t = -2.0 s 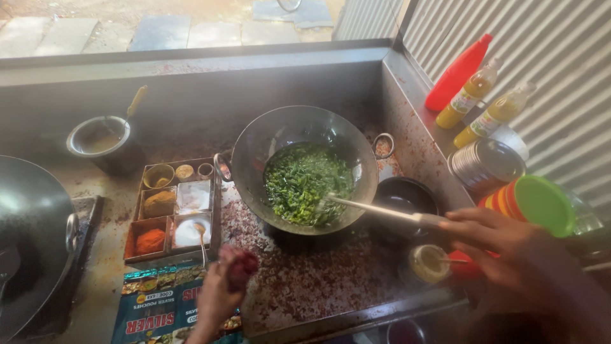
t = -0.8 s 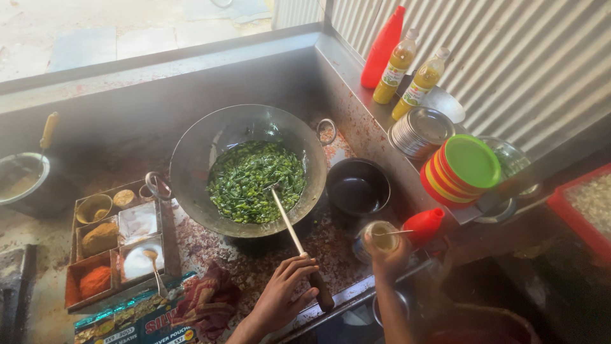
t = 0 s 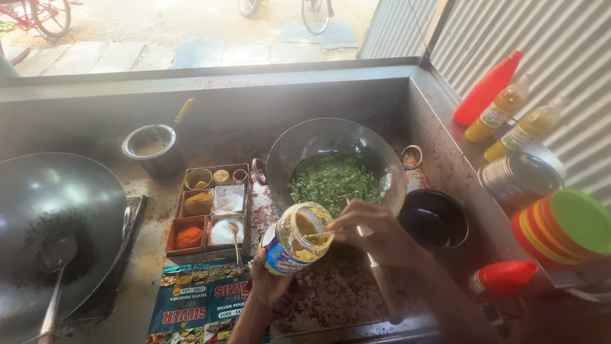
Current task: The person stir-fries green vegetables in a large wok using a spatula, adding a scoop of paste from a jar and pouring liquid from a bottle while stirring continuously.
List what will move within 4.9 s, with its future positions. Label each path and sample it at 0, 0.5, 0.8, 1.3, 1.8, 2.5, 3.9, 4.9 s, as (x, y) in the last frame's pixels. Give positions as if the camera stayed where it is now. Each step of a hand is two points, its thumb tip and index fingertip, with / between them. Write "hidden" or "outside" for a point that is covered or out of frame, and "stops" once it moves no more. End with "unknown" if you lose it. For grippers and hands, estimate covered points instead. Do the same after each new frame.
paste jar with blue label: (294, 240) (303, 223) (301, 214) (300, 210) (290, 201) (303, 197) (305, 177) (321, 182)
small steel spoon: (325, 234) (349, 207) (353, 174) (333, 185) (343, 161) (336, 174) (351, 152) hidden
left hand: (262, 249)/(285, 229) (271, 231)/(287, 216) (271, 226)/(283, 212) (274, 217)/(285, 207) (262, 210)/(274, 203) (276, 204)/(288, 200) (279, 183)/(289, 179) (295, 183)/(305, 179)
right hand: (339, 237)/(333, 229) (355, 198)/(348, 200) (379, 168)/(371, 170) (344, 189)/(336, 189) (360, 159)/(353, 159) (354, 165)/(346, 171) (368, 159)/(363, 155) (346, 174)/(340, 173)

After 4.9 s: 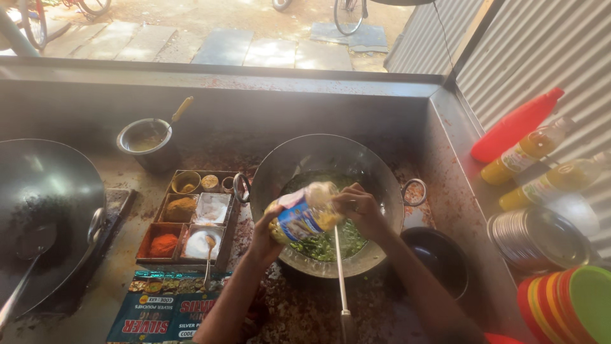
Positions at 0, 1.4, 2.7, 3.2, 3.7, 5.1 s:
paste jar with blue label: (305, 212) (297, 205) (329, 190) (307, 183) (318, 201) (309, 194)
small steel spoon: hidden (354, 183) hidden (362, 185) (365, 200) hidden
left hand: (279, 208)/(294, 202) (273, 205)/(284, 202) (303, 180)/(315, 176) (283, 177)/(295, 175) (292, 186)/(298, 176) (283, 184)/(295, 176)
right hand: (338, 205)/(333, 202) (373, 180)/(367, 177) (368, 185)/(362, 183) (386, 189)/(380, 185) (367, 191)/(358, 197) (382, 191)/(371, 189)

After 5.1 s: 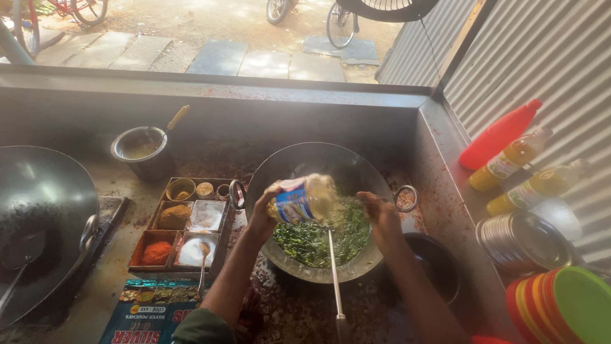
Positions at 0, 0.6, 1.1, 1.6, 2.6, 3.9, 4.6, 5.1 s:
paste jar with blue label: (303, 201) (315, 211) (293, 199) (287, 217) (281, 230) (273, 191) (267, 196) (263, 191)
small steel spoon: hidden hidden (356, 208) (366, 201) (360, 206) (333, 219) (297, 225) (306, 232)
left hand: (277, 190)/(288, 183) (290, 196)/(302, 193) (291, 190)/(261, 165) (299, 226)/(312, 181) (297, 239)/(318, 199) (246, 181)/(257, 171) (235, 179)/(266, 163) (231, 178)/(255, 160)
right hand: (373, 197)/(363, 195) (344, 211)/(340, 209) (368, 212)/(364, 207) (382, 209)/(379, 201) (381, 210)/(378, 204) (362, 233)/(358, 230) (302, 228)/(296, 225) (323, 243)/(316, 243)

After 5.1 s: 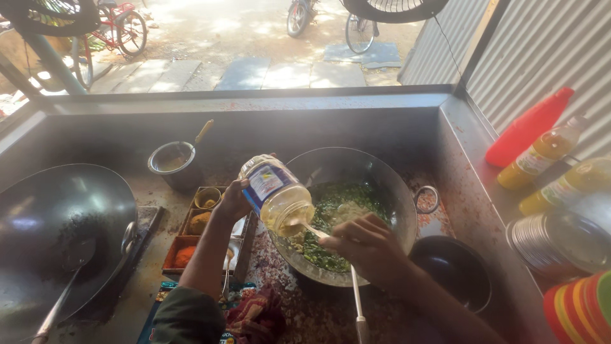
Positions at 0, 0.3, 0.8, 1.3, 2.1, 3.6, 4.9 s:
paste jar with blue label: (276, 195) (284, 196) (288, 194) (309, 195) (301, 198) (292, 192) (283, 200)
small steel spoon: (314, 230) (314, 231) (331, 218) (341, 205) (344, 216) (317, 227) (305, 238)
left hand: (244, 184)/(267, 166) (256, 185)/(275, 164) (259, 181)/(278, 169) (281, 176)/(297, 171) (279, 174)/(292, 176) (261, 180)/(278, 159) (250, 173)/(278, 162)
right hand: (331, 240)/(324, 240) (331, 239)/(322, 234) (343, 228)/(341, 223) (355, 219)/(352, 211) (362, 230)/(359, 224) (327, 230)/(325, 227) (324, 247)/(317, 251)

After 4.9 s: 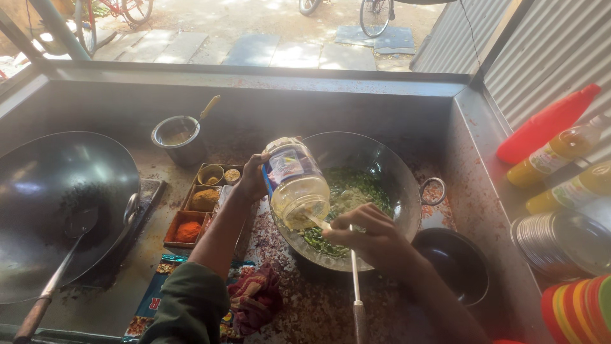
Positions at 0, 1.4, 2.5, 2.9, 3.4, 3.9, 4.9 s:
paste jar with blue label: (296, 183) (301, 185) (290, 159) (293, 159) (314, 183) (309, 211) (313, 185)
small steel spoon: (319, 223) (343, 216) (363, 210) (382, 209) (391, 222) (396, 220) (398, 223)
left hand: (265, 152)/(293, 144) (281, 166)/(298, 140) (267, 147)/(273, 125) (295, 169)/(280, 125) (318, 209)/(326, 166) (308, 231)/(327, 195) (298, 208)/(316, 166)
right hand: (337, 233)/(329, 236) (362, 217)/(353, 218) (386, 229)/(382, 221) (402, 227)/(400, 218) (415, 239)/(412, 231) (421, 242)/(418, 233) (427, 248)/(423, 239)

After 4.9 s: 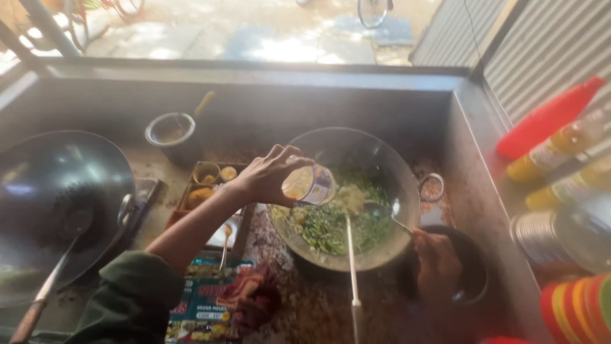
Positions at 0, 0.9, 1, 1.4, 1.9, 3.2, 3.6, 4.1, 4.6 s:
paste jar with blue label: (307, 183) (301, 202) (305, 202) (263, 183) (253, 223) (441, 158) (487, 109) (467, 112) (444, 125)
small steel spoon: (393, 220) (353, 224) (350, 227) (368, 217) (291, 224) (548, 284) (444, 305) (490, 167) (484, 137)
left hand: (293, 206)/(310, 163) (278, 174)/(294, 160) (276, 174)/(293, 159) (225, 168)/(245, 157) (209, 217)/(231, 203) (440, 200)/(424, 169) (500, 140)/(464, 113) (482, 141)/(453, 118) (460, 156)/(429, 130)
right hand: (423, 244)/(419, 235) (371, 218)/(363, 221) (374, 221)/(363, 224) (384, 231)/(380, 224) (308, 225)/(306, 220) outside (497, 328)/(491, 321) (510, 194)/(503, 184) (491, 143)/(481, 143)

